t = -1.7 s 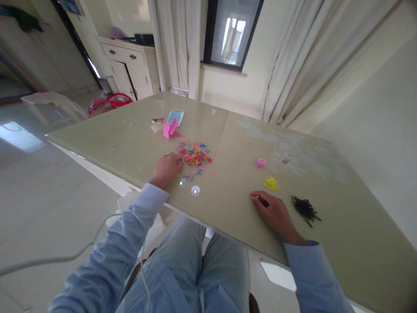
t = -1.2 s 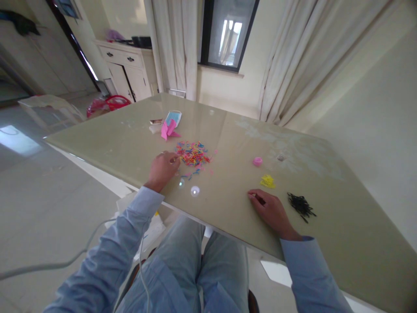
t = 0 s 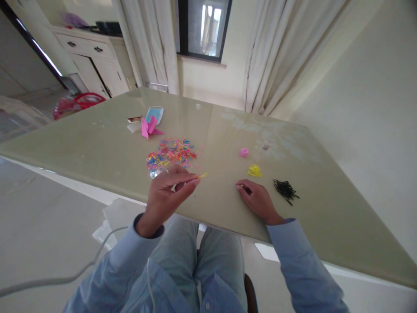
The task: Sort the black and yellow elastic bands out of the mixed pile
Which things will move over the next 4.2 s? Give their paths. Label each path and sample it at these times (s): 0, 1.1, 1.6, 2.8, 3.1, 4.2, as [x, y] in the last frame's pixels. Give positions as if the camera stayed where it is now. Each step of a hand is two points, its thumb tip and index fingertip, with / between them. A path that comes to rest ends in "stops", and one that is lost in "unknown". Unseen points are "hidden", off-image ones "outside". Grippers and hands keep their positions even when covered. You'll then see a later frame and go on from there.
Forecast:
yellow elastic band: [203, 176] [252, 167] hidden hidden hidden hidden
left hand: [197, 181]/[200, 177] [250, 167]/[249, 170] [232, 174]/[232, 175] [207, 188]/[212, 190] [207, 188]/[212, 190] [207, 185]/[208, 187]
right hand: [239, 186]/[236, 186] [237, 187]/[235, 187] [239, 185]/[236, 184] [185, 147]/[185, 146] [184, 144]/[184, 147] [243, 178]/[240, 177]

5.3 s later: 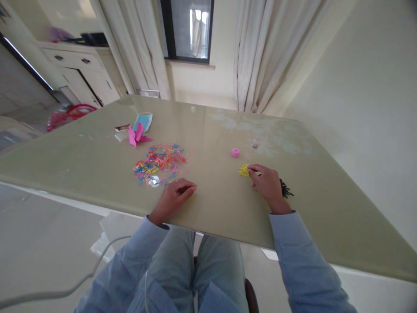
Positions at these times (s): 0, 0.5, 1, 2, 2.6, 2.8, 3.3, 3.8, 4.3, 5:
yellow elastic band: hidden hidden hidden [151, 165] [157, 167] [168, 171] [207, 177] [225, 177] [227, 178] [237, 158]
left hand: [195, 187]/[195, 190] [179, 181]/[181, 183] [151, 171]/[154, 173] [149, 167]/[154, 167] [155, 170]/[156, 169] [164, 172]/[165, 171] [204, 178]/[204, 175] [223, 181]/[221, 180] [225, 183]/[223, 185] [237, 160]/[234, 163]
right hand: [249, 168]/[245, 168] [246, 175]/[241, 173] [233, 184]/[230, 183] [233, 184]/[230, 183] [233, 184]/[230, 183] [233, 184]/[230, 184] [234, 184]/[229, 184] [233, 184]/[228, 184] [233, 185]/[228, 184] [229, 193]/[225, 192]

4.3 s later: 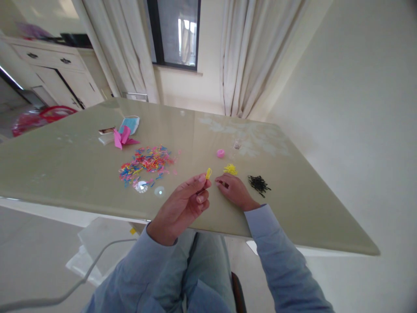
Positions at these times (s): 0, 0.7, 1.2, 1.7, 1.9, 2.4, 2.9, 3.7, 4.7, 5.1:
yellow elastic band: [208, 174] [220, 157] [228, 166] hidden hidden hidden hidden hidden hidden hidden
yellow elastic band: hidden hidden hidden hidden hidden hidden [156, 166] [201, 168] [212, 209] [244, 180]
left hand: [206, 178]/[206, 180] [219, 159]/[217, 162] [227, 166]/[229, 167] [179, 198]/[185, 198] [178, 197]/[183, 198] [178, 197]/[183, 200] [178, 197]/[182, 200] [177, 196]/[182, 196] stops
right hand: [218, 183]/[214, 183] [214, 191]/[211, 191] [215, 197]/[210, 198] [215, 188]/[213, 191] [207, 177]/[209, 185] [161, 168]/[159, 167] [158, 168]/[158, 170] [203, 165]/[208, 170] [213, 206]/[214, 210] [247, 183]/[244, 183]

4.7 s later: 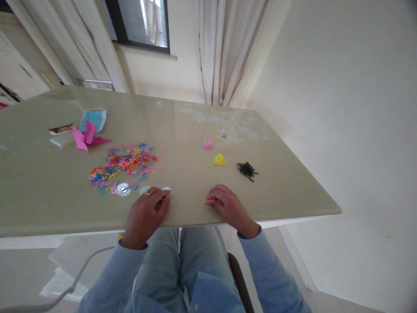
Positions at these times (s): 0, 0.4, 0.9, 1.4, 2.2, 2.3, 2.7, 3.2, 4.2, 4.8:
yellow elastic band: [207, 203] [237, 170] [233, 155] [220, 156] hidden hidden hidden hidden hidden hidden
left hand: [168, 195]/[170, 193] [169, 196]/[170, 194] [170, 195]/[170, 194] [169, 195]/[170, 193] [167, 195]/[171, 194] [167, 195]/[171, 194] [167, 196]/[171, 195] [158, 194]/[164, 193] [115, 172]/[121, 172] [114, 166]/[121, 166]
right hand: [207, 199]/[208, 203] [241, 172]/[237, 172] [236, 157]/[237, 156] [223, 157]/[220, 157] [208, 186]/[204, 187] [210, 187]/[205, 188] [215, 192]/[214, 190] [213, 190]/[214, 187] stops

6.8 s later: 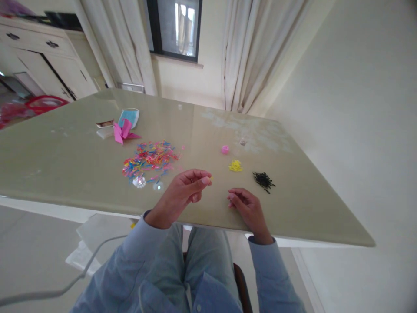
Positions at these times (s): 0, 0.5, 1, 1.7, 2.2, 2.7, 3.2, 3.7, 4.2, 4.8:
yellow elastic band: [210, 179] [224, 180] [228, 180] [233, 167] [235, 161] [238, 179] stops
left hand: [210, 179]/[209, 178] [223, 183]/[223, 179] [226, 182]/[226, 179] [233, 171]/[232, 169] [232, 163]/[235, 161] [198, 187]/[201, 188] [194, 187]/[198, 188] [196, 191]/[200, 188] [195, 190]/[203, 185] [194, 191]/[202, 186]
right hand: [230, 194]/[228, 193] [231, 194]/[228, 193] [231, 194]/[229, 193] [231, 195]/[228, 193] [232, 195]/[228, 194] [229, 194]/[228, 193] [226, 180]/[226, 177] [147, 169]/[143, 171] [142, 167]/[148, 170] [140, 166]/[143, 167]

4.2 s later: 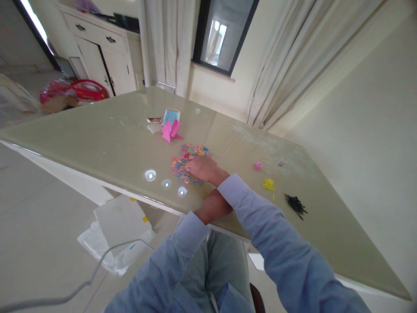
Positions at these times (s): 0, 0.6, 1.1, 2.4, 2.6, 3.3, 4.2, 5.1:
yellow elastic band: hidden hidden hidden [296, 198] [296, 202] [278, 186] hidden hidden
left hand: [231, 200]/[238, 197] [230, 200]/[237, 197] [228, 197]/[233, 191] [236, 198]/[236, 200] [236, 198]/[236, 199] [236, 197]/[235, 199] [237, 197]/[236, 199] [204, 173]/[201, 171]
right hand: [188, 168]/[190, 171] [188, 167]/[187, 168] [185, 166]/[183, 167] [298, 202]/[291, 199] [297, 205]/[291, 202] [278, 186]/[277, 185] [270, 203]/[266, 195] [271, 207]/[267, 201]

